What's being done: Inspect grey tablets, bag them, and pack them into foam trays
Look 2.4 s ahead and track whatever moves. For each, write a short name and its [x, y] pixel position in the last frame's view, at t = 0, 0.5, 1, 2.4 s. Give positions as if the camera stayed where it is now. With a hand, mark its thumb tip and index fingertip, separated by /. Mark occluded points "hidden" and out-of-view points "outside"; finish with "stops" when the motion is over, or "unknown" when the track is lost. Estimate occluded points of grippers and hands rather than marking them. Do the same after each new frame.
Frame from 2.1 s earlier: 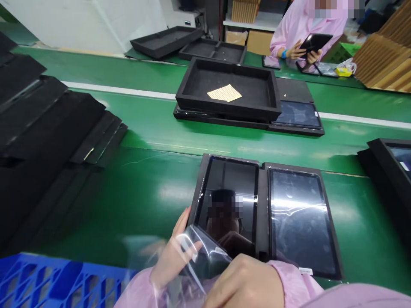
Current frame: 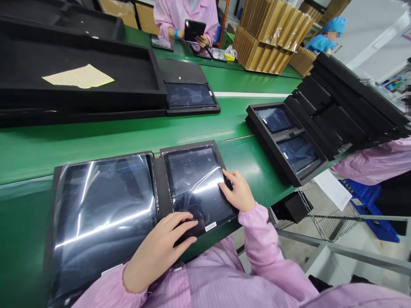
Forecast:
left hand: [194, 233]/[197, 225] [189, 230]/[168, 199] [190, 230]/[161, 197] [188, 228]/[164, 198]
right hand: [218, 183]/[217, 170] [205, 152]/[203, 153] [207, 155]/[203, 157] unknown

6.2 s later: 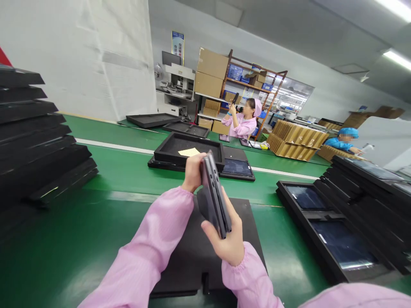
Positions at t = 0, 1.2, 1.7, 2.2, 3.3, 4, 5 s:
grey tablet: [211, 197] [218, 194] [220, 194] [219, 194] [219, 191] [215, 195] [218, 197]
left hand: [204, 152]/[204, 167] [221, 151]/[221, 173] [218, 152]/[216, 172] [218, 152]/[215, 172] [217, 151]/[213, 170] [219, 152]/[214, 169] [222, 154]/[219, 173]
right hand: [198, 223]/[212, 187] [227, 204]/[222, 187] [224, 211]/[226, 187] [216, 225]/[225, 187] [217, 219]/[223, 186] [223, 219]/[223, 188] [216, 231]/[223, 192]

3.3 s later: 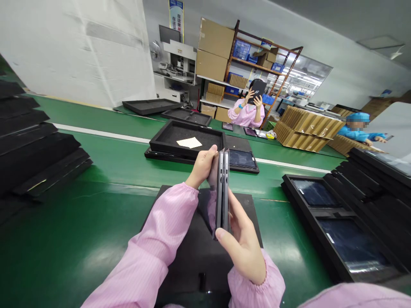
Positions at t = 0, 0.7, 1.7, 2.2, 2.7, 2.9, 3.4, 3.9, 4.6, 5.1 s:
grey tablet: [217, 193] [211, 200] [215, 202] [213, 208] [212, 206] [212, 206] [212, 206] [212, 202] [215, 216] [218, 233]
grey tablet: [225, 193] [221, 200] [224, 202] [222, 208] [221, 206] [221, 206] [221, 206] [221, 202] [224, 216] [227, 233]
left hand: [216, 142]/[212, 165] [218, 144]/[212, 164] [221, 147]/[218, 169] [222, 151]/[219, 169] [220, 151]/[215, 167] [219, 151]/[215, 167] [220, 151]/[215, 167] [219, 149]/[215, 166] [227, 156]/[224, 174] [235, 168]/[228, 187]
right hand: [214, 227]/[223, 187] [221, 230]/[222, 190] [212, 239]/[221, 194] [223, 227]/[222, 195] [226, 223]/[224, 195] [226, 224]/[224, 195] [217, 231]/[219, 193] [211, 241]/[220, 192] [228, 232]/[222, 205] [232, 234]/[225, 226]

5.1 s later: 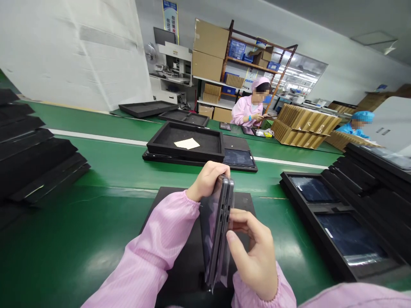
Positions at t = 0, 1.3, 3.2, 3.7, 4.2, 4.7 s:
grey tablet: [215, 231] [215, 224] [203, 195] [203, 196] [204, 197] [207, 195]
grey tablet: [224, 231] [224, 225] [209, 194] [209, 193] [210, 194] [214, 192]
left hand: [231, 167]/[225, 186] [228, 165]/[224, 182] [190, 138]/[193, 155] unknown
right hand: [228, 231]/[222, 223] [231, 214]/[226, 190] [208, 254]/[200, 202] [215, 219]/[202, 206] [218, 222]/[206, 210] [217, 214]/[213, 207]

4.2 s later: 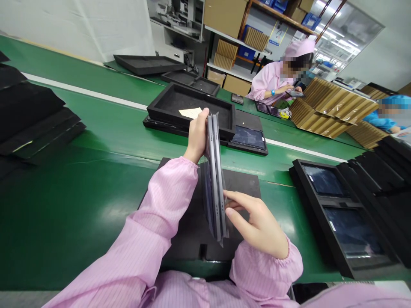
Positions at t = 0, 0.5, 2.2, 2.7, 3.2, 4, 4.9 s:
grey tablet: [213, 178] [217, 177] [211, 176] [212, 176] [209, 175] [216, 194] [234, 203]
grey tablet: [220, 176] [224, 175] [218, 176] [219, 176] [216, 175] [225, 194] [250, 204]
right hand: [227, 209]/[213, 193] [226, 200]/[222, 192] [225, 191]/[212, 178] [226, 189]/[213, 178] [224, 189]/[211, 176] [229, 208]/[218, 196] [250, 202]/[236, 192]

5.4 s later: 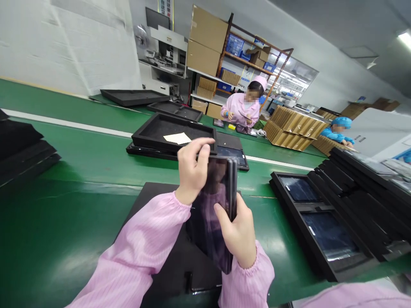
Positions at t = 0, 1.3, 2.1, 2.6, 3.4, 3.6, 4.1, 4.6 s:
grey tablet: [215, 210] [211, 193] [213, 191] [216, 189] [221, 190] stops
grey tablet: [233, 205] [224, 192] [228, 191] [235, 188] [243, 188] [241, 186] [246, 186] [245, 187]
left hand: [203, 143]/[210, 144] [208, 142]/[201, 164] [210, 141]/[201, 164] [208, 146]/[209, 165] [211, 149]/[214, 165] [210, 149]/[214, 165] [213, 150]/[216, 165] [214, 149]/[216, 165]

